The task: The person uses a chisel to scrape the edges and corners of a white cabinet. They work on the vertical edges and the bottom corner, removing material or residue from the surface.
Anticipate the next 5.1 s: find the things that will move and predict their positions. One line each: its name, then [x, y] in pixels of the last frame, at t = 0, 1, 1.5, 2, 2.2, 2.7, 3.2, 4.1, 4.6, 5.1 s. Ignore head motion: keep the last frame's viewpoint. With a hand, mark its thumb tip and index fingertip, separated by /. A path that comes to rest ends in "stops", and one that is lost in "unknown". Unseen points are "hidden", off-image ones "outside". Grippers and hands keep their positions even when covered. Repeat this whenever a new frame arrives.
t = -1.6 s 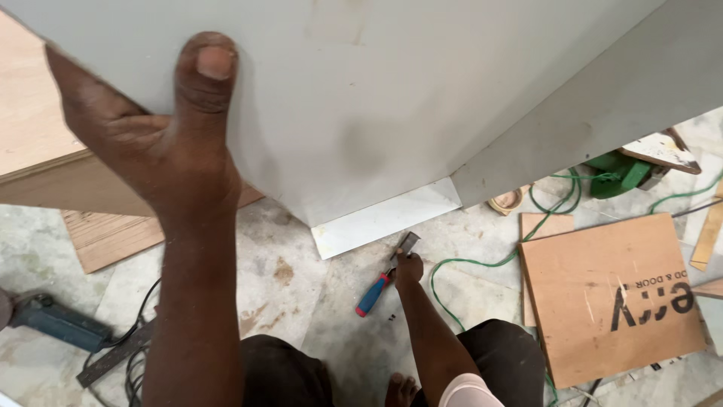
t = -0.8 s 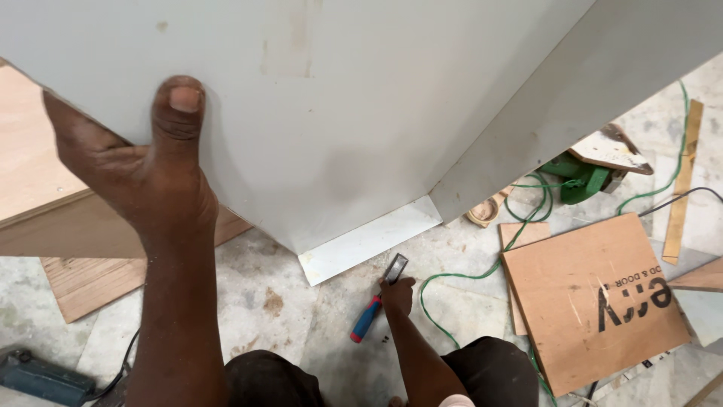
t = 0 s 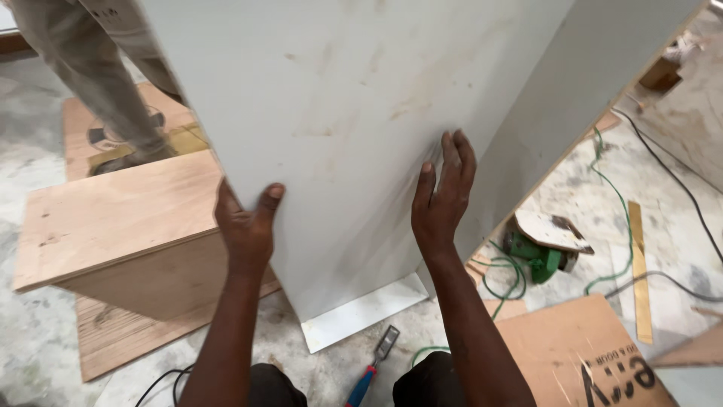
chisel with blue and red handle: [373, 367] [373, 367] [373, 367] [373, 367] [373, 367] [373, 367] [373, 367] [373, 367] [373, 367] [353, 350]
left hand: [280, 184]/[254, 165] [267, 176]/[241, 155] [257, 187]/[234, 168] [270, 187]/[250, 166] [267, 194]/[246, 175] [257, 197]/[237, 174] [256, 192]/[239, 175] [255, 189]/[236, 171] [250, 184]/[241, 162] [243, 187]/[235, 164]
right hand: [430, 163]/[448, 135] [398, 145]/[412, 137] [555, 123]/[558, 111] unknown

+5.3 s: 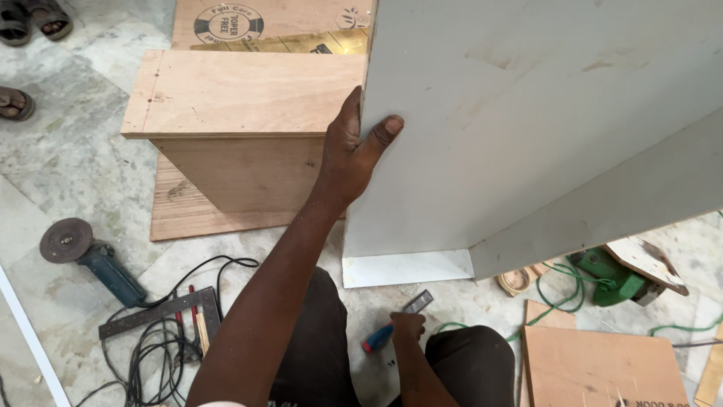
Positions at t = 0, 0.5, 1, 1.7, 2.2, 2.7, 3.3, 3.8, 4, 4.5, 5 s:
chisel with blue and red handle: [398, 322] [393, 319] [432, 286] [374, 251] [368, 241] [369, 239] [320, 250] [367, 251] [428, 288] outside outside
left hand: [399, 120]/[384, 90] [394, 118]/[382, 88] [399, 118]/[391, 92] [395, 109]/[386, 80] [398, 115]/[376, 82] [397, 116]/[379, 84] [295, 139]/[284, 111] [272, 142]/[259, 113] [459, 118]/[434, 89] [413, 132]/[400, 104] [425, 124]/[413, 102]
right hand: [408, 303]/[401, 317] [392, 313]/[389, 320] [421, 278]/[428, 273] [363, 237]/[371, 246] [360, 227]/[367, 240] [361, 227]/[365, 237] [313, 248]/[315, 252] [344, 235]/[343, 234] [383, 270]/[394, 253] outside outside

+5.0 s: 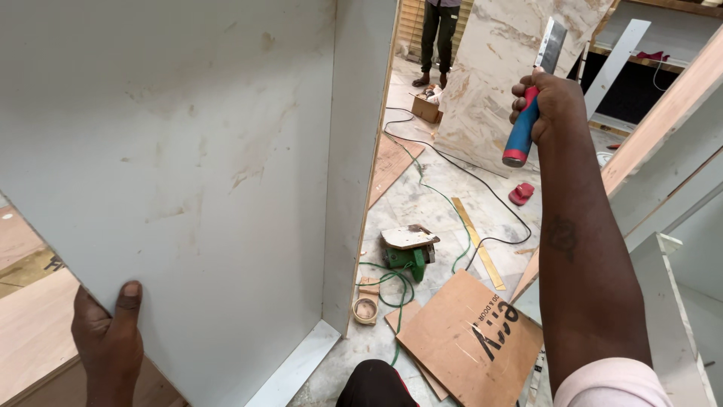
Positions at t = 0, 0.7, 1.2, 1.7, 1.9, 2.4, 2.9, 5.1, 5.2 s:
chisel with blue and red handle: [534, 90] [514, 89] [501, 95] [459, 147] [449, 160] [383, 251] hidden hidden hidden
left hand: [133, 281]/[120, 270] [133, 283]/[115, 273] [131, 284]/[114, 273] [123, 283]/[104, 273] [127, 284]/[109, 273] [127, 281]/[107, 271] [124, 280]/[105, 267] [134, 268]/[114, 251] [143, 265]/[116, 251]
right hand: [537, 68]/[524, 81] [520, 69]/[505, 78] [510, 72]/[493, 81] [469, 119]/[458, 127] [459, 132]/[447, 143] [384, 218]/[384, 231] [491, 317]/[475, 306] unknown

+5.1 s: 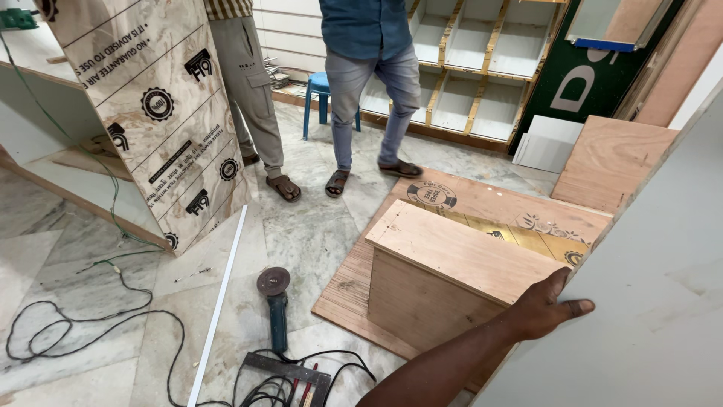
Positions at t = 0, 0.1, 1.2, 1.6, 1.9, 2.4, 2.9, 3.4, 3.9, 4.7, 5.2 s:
chisel with blue and red handle: hidden hidden outside outside outside [523, 401] [533, 405] [531, 393] [543, 381] [560, 401] [560, 388]
left hand: [591, 305]/[580, 277] [597, 308]/[578, 277] [654, 239]/[665, 234] [672, 242]/[672, 242] [670, 245]/[677, 233] [668, 239]/[672, 222] [668, 236]/[672, 225] [668, 235]/[671, 221] [665, 236]/[667, 226] stops

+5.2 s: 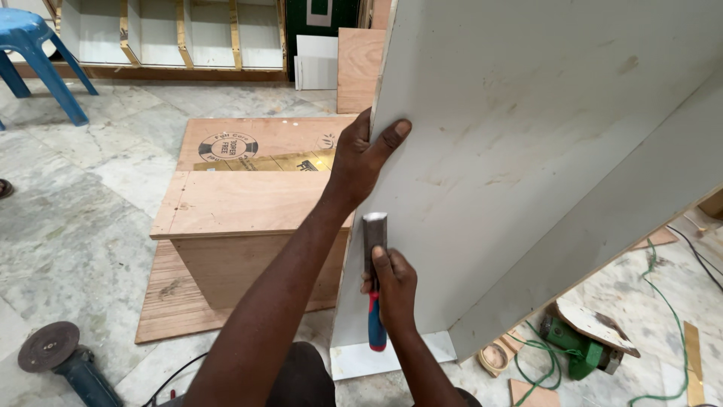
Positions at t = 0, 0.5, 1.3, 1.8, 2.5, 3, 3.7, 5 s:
chisel with blue and red handle: [376, 283] [371, 281] [386, 259] [389, 263] [398, 206] [405, 161] [412, 188] [412, 143]
left hand: [404, 125]/[407, 120] [419, 10]/[436, 29] [411, 22]/[429, 34] [412, 19]/[423, 44] [354, 11]/[388, 77] [320, 35]/[414, 65] [375, 51]/[403, 80] [384, 52]/[411, 82]
right hand: [379, 246]/[372, 268] [374, 241]/[366, 262] [394, 213]/[383, 237] [393, 216]/[385, 241] [403, 162]/[390, 190] [415, 102]/[398, 136] [420, 119]/[404, 149] [425, 61]/[406, 95]

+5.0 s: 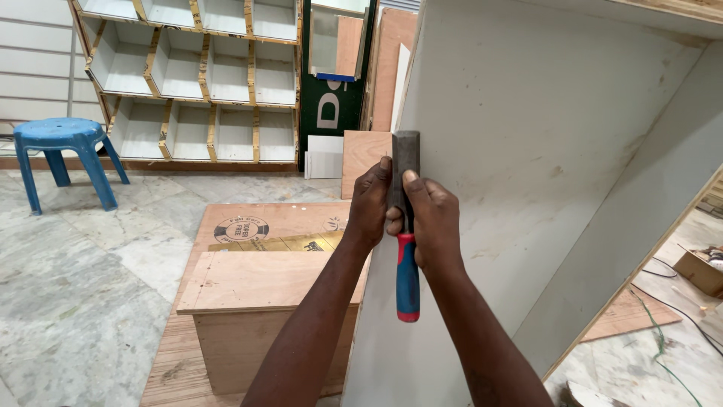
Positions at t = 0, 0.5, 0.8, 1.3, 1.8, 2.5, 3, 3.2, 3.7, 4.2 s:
chisel with blue and red handle: [407, 226] [424, 147] [429, 169] [434, 137] [432, 181] [429, 178] [448, 171] [455, 196] [467, 174] [472, 164]
right hand: [411, 168]/[400, 191] [430, 78]/[418, 103] [436, 101]/[422, 123] [443, 66]/[430, 91] [445, 113]/[434, 135] [440, 111]/[428, 134] [459, 115]/[447, 137] [465, 134]/[453, 154] [473, 117]/[463, 140] [482, 107]/[472, 130]

